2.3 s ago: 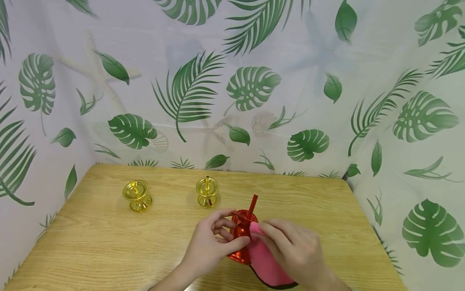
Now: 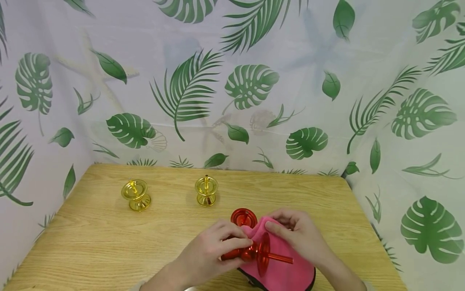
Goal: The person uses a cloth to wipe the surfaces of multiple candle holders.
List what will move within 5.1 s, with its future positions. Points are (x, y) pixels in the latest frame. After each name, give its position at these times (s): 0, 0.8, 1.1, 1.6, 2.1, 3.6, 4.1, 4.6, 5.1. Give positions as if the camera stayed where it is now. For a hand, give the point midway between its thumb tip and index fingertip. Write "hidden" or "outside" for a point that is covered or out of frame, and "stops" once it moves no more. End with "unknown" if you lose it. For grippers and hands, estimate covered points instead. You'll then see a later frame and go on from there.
red candle holder: (251, 252) (255, 253) (248, 247) (254, 248) (256, 251) (243, 221) (247, 227) (249, 229) (244, 225)
pink cloth with black trim: (282, 260) (265, 228) (265, 225) (275, 240) (287, 250) (267, 248) (270, 249) (271, 249) (263, 226)
left hand: (255, 244) (261, 243) (257, 238) (259, 237) (259, 240) (251, 213) (252, 210) (252, 214) (248, 211)
right hand: (269, 216) (272, 232) (267, 241) (268, 224) (276, 217) (282, 207) (278, 208) (271, 213) (260, 227)

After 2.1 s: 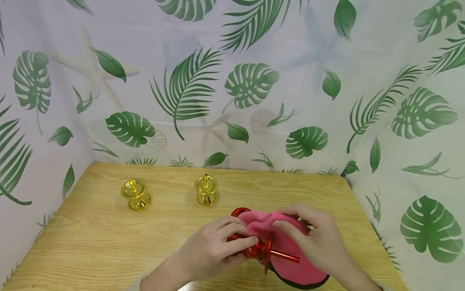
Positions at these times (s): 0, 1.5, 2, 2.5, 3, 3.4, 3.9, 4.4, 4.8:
red candle holder: (256, 251) (243, 220) (246, 226) (249, 229) (244, 225) (247, 228) (250, 230) stops
pink cloth with black trim: (287, 250) (267, 248) (270, 249) (270, 248) (263, 225) (270, 229) (272, 249) stops
left hand: (259, 240) (251, 213) (252, 209) (251, 214) (248, 210) (249, 213) (252, 211) stops
right hand: (276, 217) (282, 207) (278, 208) (271, 212) (260, 226) (264, 223) (273, 213) stops

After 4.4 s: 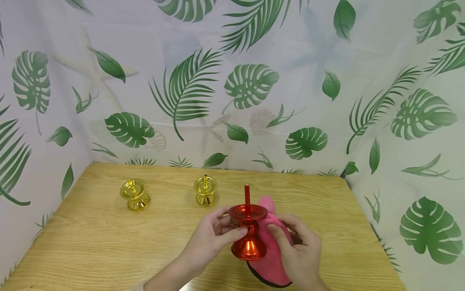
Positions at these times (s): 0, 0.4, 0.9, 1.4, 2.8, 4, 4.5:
red candle holder: (248, 230) (248, 231) (242, 230) (247, 235) (182, 218) (169, 223) (167, 225)
pink cloth with black trim: (271, 249) (272, 249) (267, 229) (271, 248) (292, 252) stops
left hand: (252, 213) (253, 214) (249, 214) (252, 219) (190, 207) (175, 214) (147, 200)
right hand: (273, 214) (270, 214) (259, 230) (268, 219) (301, 209) stops

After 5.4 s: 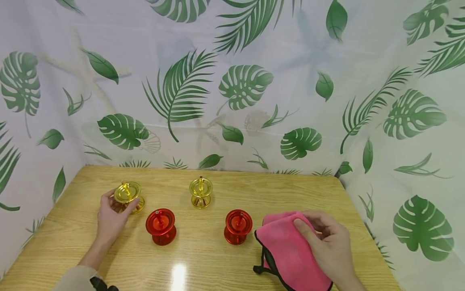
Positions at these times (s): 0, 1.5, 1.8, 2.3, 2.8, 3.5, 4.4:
pink cloth with black trim: (290, 253) (288, 252) (285, 253) (273, 253) (272, 257) (261, 257) (256, 252)
gold candle holder: (129, 196) (162, 188) (182, 192) (215, 216) (235, 231) (235, 241) (232, 238)
left hand: (142, 190) (180, 181) (199, 186) (232, 210) (249, 224) (252, 233) (250, 233)
right hand: (297, 211) (297, 209) (294, 209) (277, 211) (267, 214) (250, 231) (249, 237)

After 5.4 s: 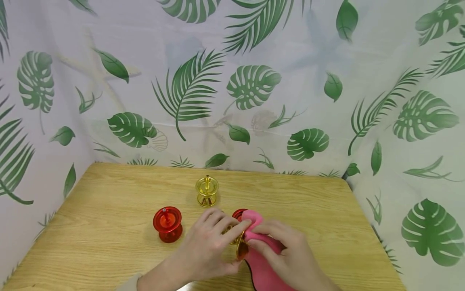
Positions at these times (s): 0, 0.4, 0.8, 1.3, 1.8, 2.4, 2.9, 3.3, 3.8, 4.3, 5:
pink cloth with black trim: (264, 255) (263, 256) (259, 249) (262, 255) (276, 261) (268, 259) (267, 260) (264, 261) (261, 265) (261, 261) (271, 259)
right hand: (253, 232) (255, 230) (257, 241) (261, 241) (271, 227) (264, 229) (261, 229) (256, 233) (254, 231) (258, 238) (269, 226)

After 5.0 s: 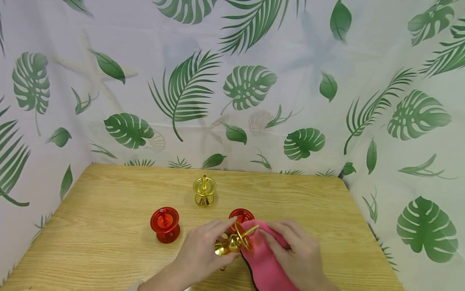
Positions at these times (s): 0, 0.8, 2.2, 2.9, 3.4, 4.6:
pink cloth with black trim: (267, 258) (259, 263) (268, 253) (267, 258) (265, 260) (258, 262)
gold candle holder: (233, 242) (235, 242) (233, 238) (240, 235) (239, 232) (235, 230)
left hand: (245, 229) (248, 231) (245, 219) (249, 217) (250, 215) (246, 226)
right hand: (266, 224) (251, 229) (276, 225) (268, 228) (264, 229) (255, 228)

